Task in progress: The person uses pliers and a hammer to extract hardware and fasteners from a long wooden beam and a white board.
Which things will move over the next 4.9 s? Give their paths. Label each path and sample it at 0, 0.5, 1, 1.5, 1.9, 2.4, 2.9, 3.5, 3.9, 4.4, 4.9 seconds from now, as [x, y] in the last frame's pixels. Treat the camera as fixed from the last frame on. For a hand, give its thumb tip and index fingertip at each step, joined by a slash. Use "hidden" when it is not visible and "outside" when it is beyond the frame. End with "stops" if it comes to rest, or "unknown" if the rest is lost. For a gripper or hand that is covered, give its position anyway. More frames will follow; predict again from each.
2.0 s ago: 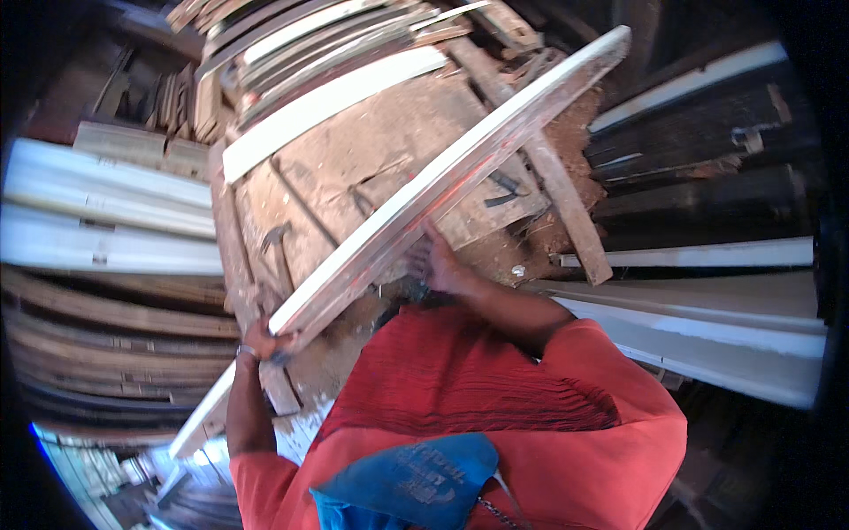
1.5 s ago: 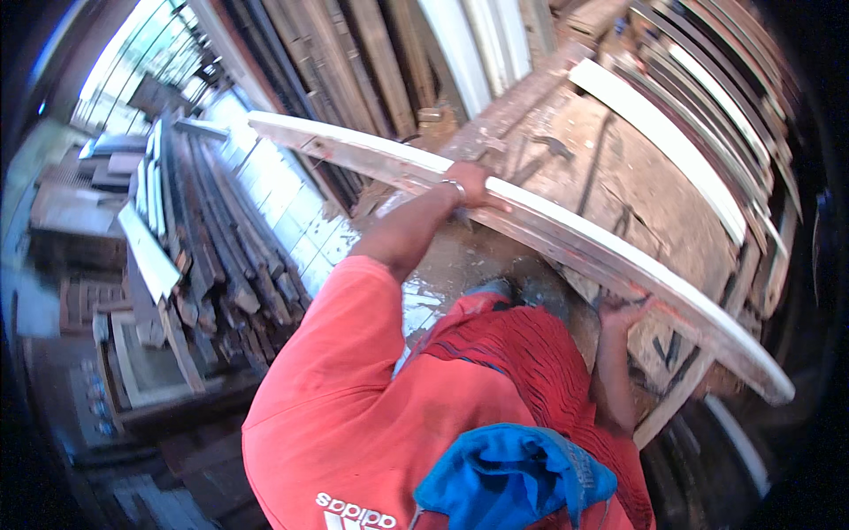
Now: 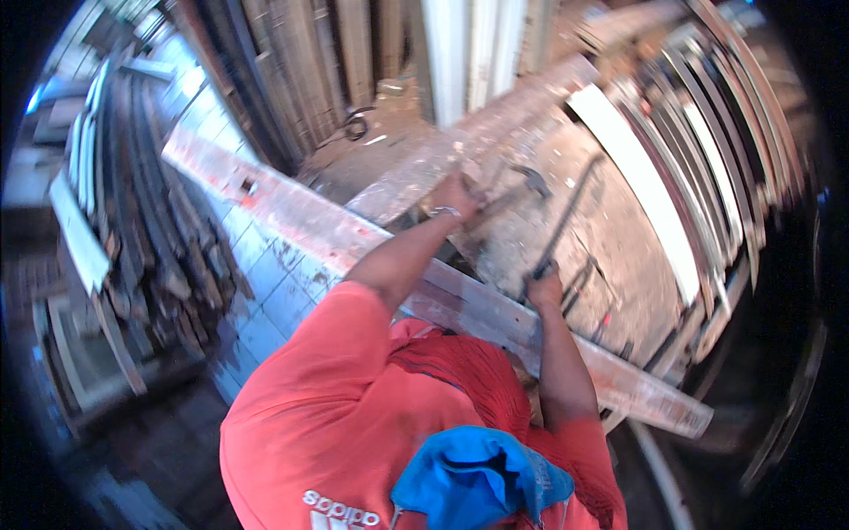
dark metal crowbar: [568, 219] [569, 227] [583, 227] [595, 211] [581, 153] [302, 234] [287, 246] [247, 217] [240, 208] [284, 233] [267, 238]
small wooden block: [467, 175] [393, 201] [286, 254] [299, 238] [298, 223] [264, 221] [272, 218] [284, 218] [281, 217] [275, 221] [267, 225]
left hand: [483, 197]/[458, 174] [381, 201]/[366, 202] [268, 258]/[294, 249] [293, 242]/[280, 220] [306, 235]/[284, 210] [268, 235]/[252, 224] [271, 233]/[257, 220] [282, 231]/[265, 220] [277, 231]/[261, 219] stops
right hand: [526, 274]/[553, 262] [581, 245]/[575, 251] [570, 253]/[578, 256] [580, 239]/[577, 253] [544, 224]/[545, 255] [348, 291]/[356, 287] [310, 288]/[329, 299] [212, 245]/[243, 248] [197, 227]/[220, 232] [291, 287]/[301, 246] [320, 287]/[349, 266]

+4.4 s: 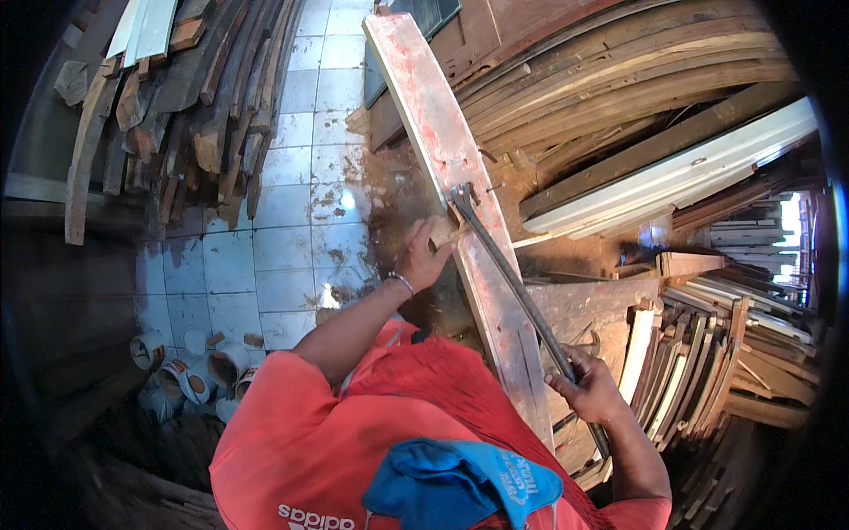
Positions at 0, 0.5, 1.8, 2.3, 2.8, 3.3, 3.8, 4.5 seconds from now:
dark metal crowbar: [528, 305] [519, 301] [489, 288] [488, 268] [496, 242] [495, 298] [531, 308] [559, 306]
small wooden block: [446, 232] [431, 225] [435, 224] [447, 223] [469, 206] [435, 220] [450, 233] [487, 225]
left hand: [451, 244]/[438, 217] [440, 238]/[429, 212] [438, 236]/[428, 209] [442, 236]/[431, 205] [469, 222]/[468, 186] [425, 181]/[426, 170] [459, 248]/[453, 215] [477, 242]/[470, 215]
right hand: [554, 379]/[564, 345] [560, 385]/[570, 374] [514, 368]/[528, 365] [502, 344]/[526, 320] [509, 338]/[525, 325] [517, 378]/[522, 370] [537, 393]/[545, 386] [576, 390]/[585, 376]

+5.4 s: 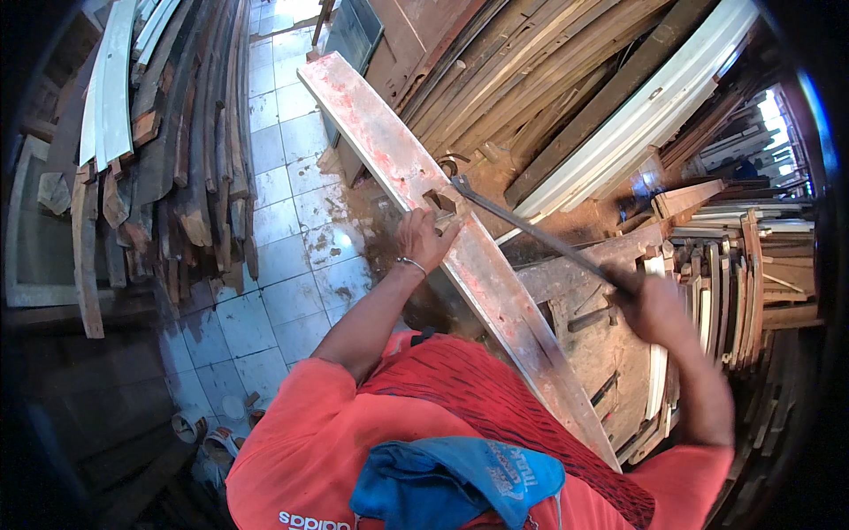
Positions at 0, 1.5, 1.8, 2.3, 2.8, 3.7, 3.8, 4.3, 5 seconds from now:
dark metal crowbar: [547, 238] [570, 241] [546, 266] [554, 258] [566, 253] [515, 284] [514, 283] [498, 274] [503, 271]
small wooden block: [450, 216] [449, 213] [451, 228] [459, 225] [460, 235] [460, 230] stops
left hand: [457, 228]/[433, 216] [455, 229]/[438, 210] [461, 234]/[444, 219] [466, 238]/[450, 216] [462, 248]/[449, 225] [466, 247]/[455, 234] [493, 259]/[487, 253] [556, 304]/[545, 300] [565, 290]/[552, 287]
right hand: [618, 302]/[615, 272] [628, 293]/[648, 299] [604, 330]/[622, 337] [615, 321]/[635, 328] [628, 303]/[646, 308] [547, 368]/[558, 357] [543, 370]/[553, 348] [529, 368]/[544, 329] [544, 354]/[546, 349]

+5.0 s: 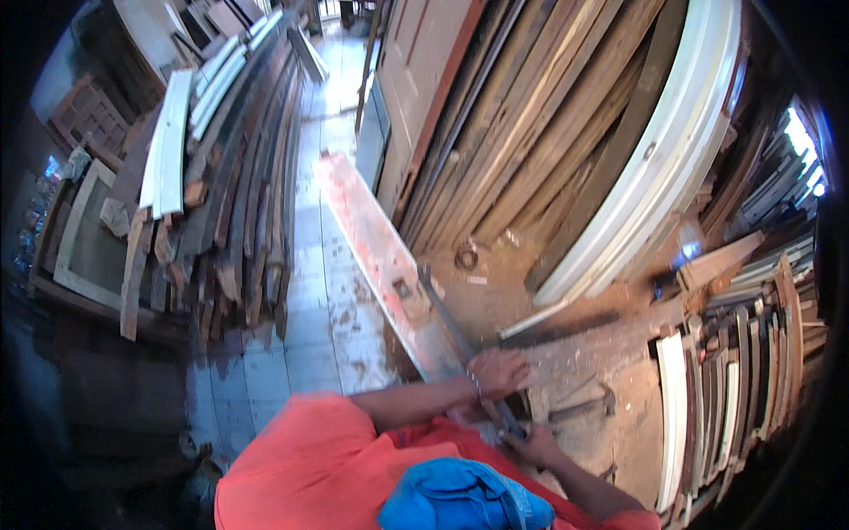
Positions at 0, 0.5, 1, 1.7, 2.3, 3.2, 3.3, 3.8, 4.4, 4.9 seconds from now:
dark metal crowbar: [468, 351] [488, 356] [479, 357] [477, 353] [469, 360] [468, 360] [470, 357] [506, 336] [491, 346] [500, 300]
small wooden block: [418, 306] [420, 306] [425, 310] [427, 304] [427, 304] [421, 309] [419, 309] [443, 313] [439, 311] [425, 299]
left hand: [529, 372]/[517, 368] [421, 326]/[409, 303] [431, 321]/[416, 303] [534, 387]/[525, 370] [540, 391]/[529, 366] [422, 310]/[414, 305] [419, 307]/[407, 297] [443, 328]/[433, 307] [432, 322]/[421, 304] [425, 310]/[411, 291]
right hand: [500, 435]/[512, 432] [535, 422]/[535, 432] [519, 431]/[524, 424] [515, 433]/[525, 425] [495, 446]/[516, 404] [491, 437]/[508, 420] [497, 427]/[511, 419] [569, 397]/[587, 395] [539, 421]/[557, 418] [575, 348]/[604, 341]

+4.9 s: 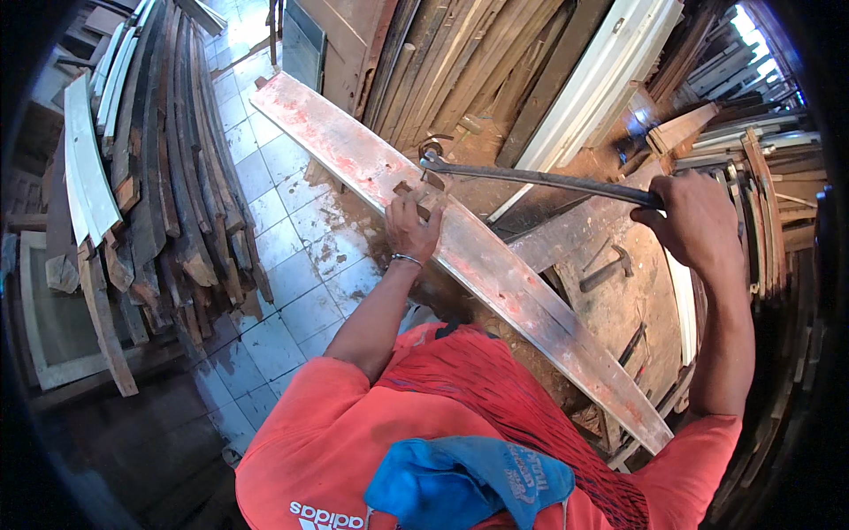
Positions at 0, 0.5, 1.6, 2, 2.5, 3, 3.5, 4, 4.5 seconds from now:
dark metal crowbar: [550, 180] [548, 209] [511, 244] [501, 248] [520, 236] [511, 267] [519, 327] [583, 348] [629, 327]
small wooden block: [428, 200] [437, 198] [436, 201] [438, 200] [435, 197] [437, 197] [533, 207] [617, 257] [612, 288]
left hand: [440, 212]/[418, 195] [443, 214]/[421, 193] [443, 216]/[422, 197] [447, 211]/[426, 190] [442, 211]/[421, 190] [440, 219]/[424, 195] [531, 201]/[543, 213] [616, 272]/[607, 252] [597, 271]/[596, 262]
right hand: [643, 219]/[665, 209] [626, 262]/[645, 259] [554, 312]/[574, 316] [536, 323]/[554, 321] [572, 315]/[584, 331] [523, 355]/[516, 371] [524, 410]/[519, 420] [553, 418]/[541, 424] [602, 342]/[596, 340]

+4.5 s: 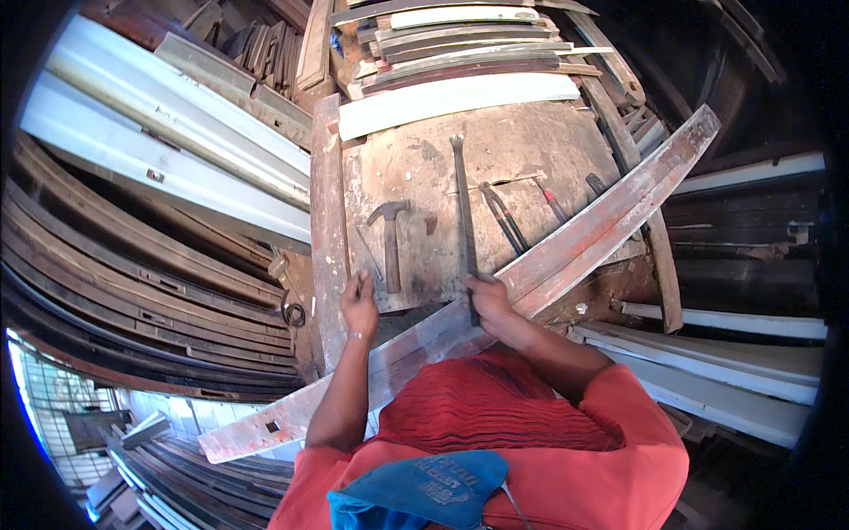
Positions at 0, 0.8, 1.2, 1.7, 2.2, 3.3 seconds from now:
dark metal crowbar: [466, 225] [465, 205] stops
bent metal nail: hidden [413, 320] [435, 340] [511, 413] hidden hidden
left hand: [370, 280]/[365, 272] [397, 309]/[414, 303] [459, 377]/[472, 365] [448, 416]/[449, 403] [403, 416]/[401, 414] [416, 429]/[398, 413]
right hand: [466, 277]/[463, 280] [432, 338]/[427, 330] [449, 388]/[443, 390] [508, 443]/[509, 440] [523, 501]/[522, 502] [561, 451]/[565, 446]

